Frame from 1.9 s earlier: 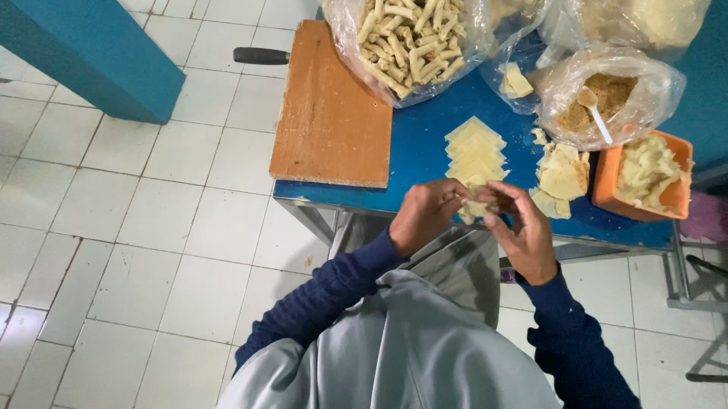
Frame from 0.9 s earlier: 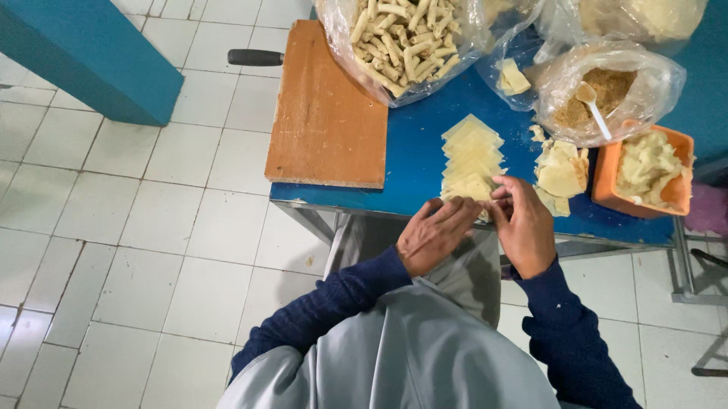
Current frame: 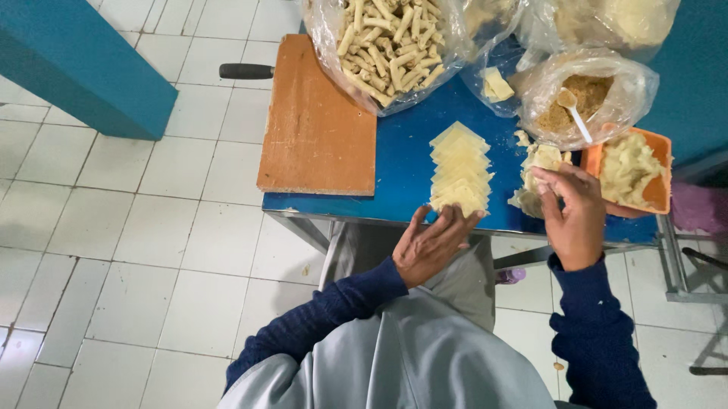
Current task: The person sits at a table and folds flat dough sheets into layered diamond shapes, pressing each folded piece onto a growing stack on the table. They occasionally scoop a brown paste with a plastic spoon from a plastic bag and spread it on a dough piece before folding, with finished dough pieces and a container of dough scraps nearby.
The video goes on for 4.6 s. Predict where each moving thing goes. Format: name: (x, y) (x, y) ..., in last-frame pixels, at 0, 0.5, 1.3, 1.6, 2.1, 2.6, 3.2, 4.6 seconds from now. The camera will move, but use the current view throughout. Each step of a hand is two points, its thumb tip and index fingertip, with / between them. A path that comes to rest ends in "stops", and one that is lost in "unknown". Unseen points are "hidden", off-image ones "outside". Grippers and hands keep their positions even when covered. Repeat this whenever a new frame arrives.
left hand: (460, 243)/(477, 209) (466, 247)/(473, 205) (467, 246)/(472, 204) (467, 246)/(470, 205) (466, 246)/(471, 205) (468, 247)/(472, 206) (462, 243)/(466, 205) (455, 226)/(448, 188)
right hand: (544, 187)/(537, 172) (618, 223)/(655, 197) (614, 224)/(644, 211) (611, 222)/(639, 210) (606, 217)/(630, 199) (606, 214)/(635, 197) (579, 212)/(610, 209) (494, 214)/(461, 189)

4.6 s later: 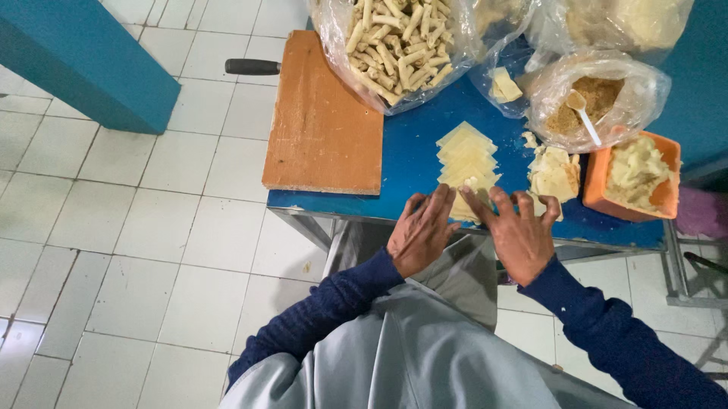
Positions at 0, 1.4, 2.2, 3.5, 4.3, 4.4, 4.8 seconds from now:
left hand: (459, 226)/(452, 189) (466, 218)/(456, 188) stops
right hand: (498, 216)/(465, 189) (512, 189)/(487, 168) (514, 158)/(483, 137) (508, 144)/(465, 126) (611, 226)/(650, 180) (604, 228)/(645, 185) (601, 246)/(646, 210)

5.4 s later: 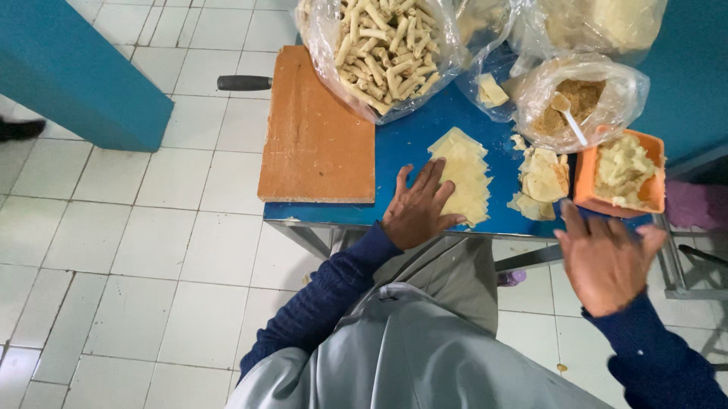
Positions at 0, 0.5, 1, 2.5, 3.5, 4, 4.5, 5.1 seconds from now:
white plastic spoon: (569, 117) (569, 117) (569, 117) (569, 117) (559, 123) (569, 130) (484, 211) (489, 218)
left hand: (464, 220)/(448, 188) (464, 216)/(448, 185) (446, 223)/(449, 192) (460, 236)/(460, 210) (441, 218)/(427, 205) (442, 216)/(436, 211) (442, 213)/(438, 208) (450, 223)/(448, 203)
right hand: (561, 236)/(569, 209) (485, 152)/(457, 136) (494, 217)/(466, 183) (518, 235)/(502, 208) (574, 138)/(575, 138) (590, 149)/(585, 145) (515, 224)/(507, 211) (530, 239)/(514, 222)

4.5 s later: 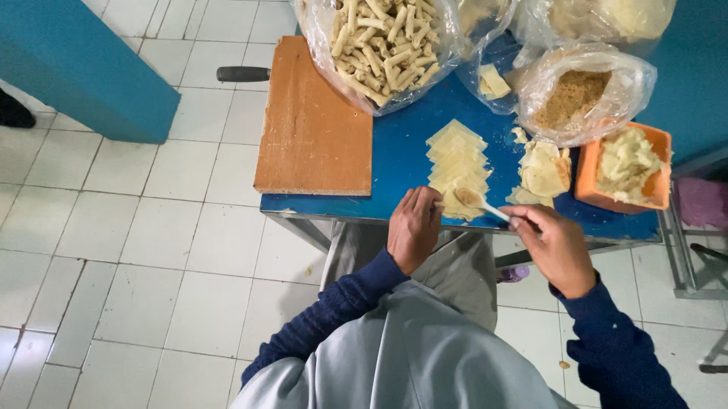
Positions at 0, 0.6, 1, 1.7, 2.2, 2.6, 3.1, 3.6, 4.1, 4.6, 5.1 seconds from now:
white plastic spoon: (483, 206) (489, 212) (578, 124) (567, 107) stops
left hand: (442, 207)/(437, 201) (449, 217)/(447, 197) (451, 218)/(451, 200) (457, 236)/(469, 216) (456, 228)/(456, 200) (453, 210)/(454, 205) (447, 203)/(451, 202) (455, 230)/(453, 204) (444, 207)/(451, 200) (447, 206)/(450, 202) (452, 200)/(449, 198)
right hand: (515, 219)/(508, 206) (531, 235)/(514, 216) (600, 144)/(597, 134) (485, 214)/(490, 210) (475, 219)/(473, 205) (475, 198)/(474, 195) (468, 213)/(468, 201) (470, 214)/(469, 190) (467, 205)/(467, 198) stops

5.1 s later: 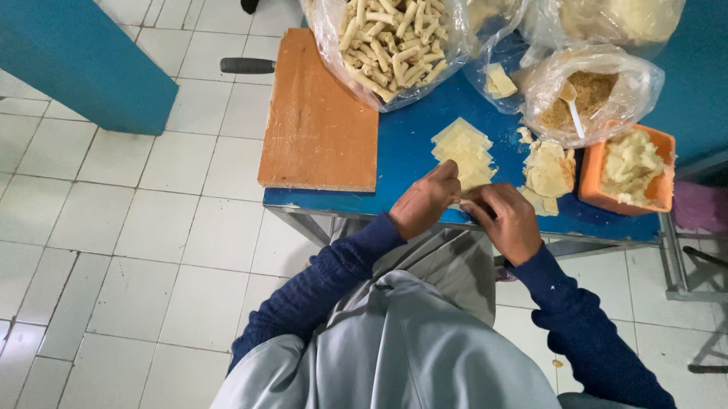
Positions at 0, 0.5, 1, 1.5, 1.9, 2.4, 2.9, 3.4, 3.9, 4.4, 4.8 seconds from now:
thin pale dough sheet: (461, 202) (461, 198) (464, 194) (459, 178) (459, 177) (475, 163) (467, 182) (465, 189) (458, 181) (436, 134) hidden
left hand: (454, 198)/(451, 196) (451, 191)/(451, 191) (460, 196)/(458, 190) (455, 223)/(462, 198) (457, 226)/(463, 198) (460, 228)/(465, 199) (460, 198)/(461, 166) (454, 184)/(455, 183) (444, 178)/(444, 173) (427, 145)/(421, 135) (430, 123)/(425, 98)
right hand: (467, 206)/(470, 196) (468, 200)/(470, 191) (476, 202)/(472, 192) (490, 186)/(465, 157) (467, 183)/(461, 149) (480, 174)/(482, 151) (483, 187)/(477, 173) (470, 200)/(472, 184) (493, 195)/(490, 180) (484, 194)/(484, 171) (507, 201)/(483, 174)

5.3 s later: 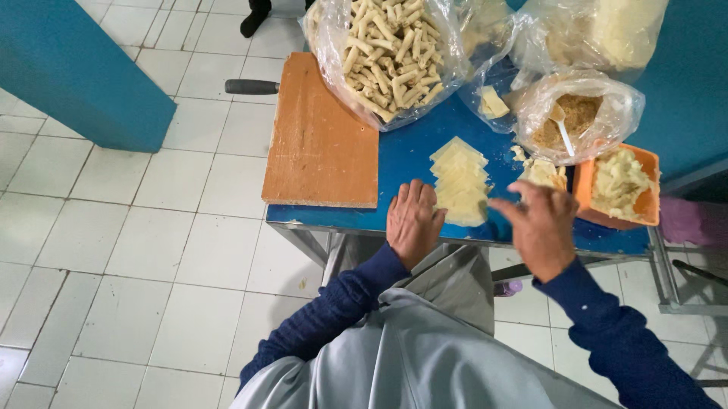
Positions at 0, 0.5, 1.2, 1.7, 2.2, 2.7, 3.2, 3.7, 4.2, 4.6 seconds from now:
white plastic spoon: (562, 128) (559, 126) (555, 144) (564, 153) (475, 217) (478, 218) (575, 136) (564, 133) stops
left hand: (443, 213)/(433, 201) (444, 213)/(438, 210) (439, 218)/(442, 207) (439, 217)/(441, 204) (441, 214)/(441, 199) (443, 209)/(447, 196) (446, 209)/(452, 197) (449, 217)/(452, 197) (452, 225)/(454, 200) (454, 229)/(455, 205)
right hand: (516, 215)/(497, 201) (566, 146)/(575, 141) (571, 163)/(568, 159) (587, 177)/(584, 168) (505, 229)/(499, 218) (520, 233)/(503, 218) (597, 159)/(593, 149) (486, 220)/(491, 210) (484, 220)/(481, 207) (472, 219)/(471, 209)

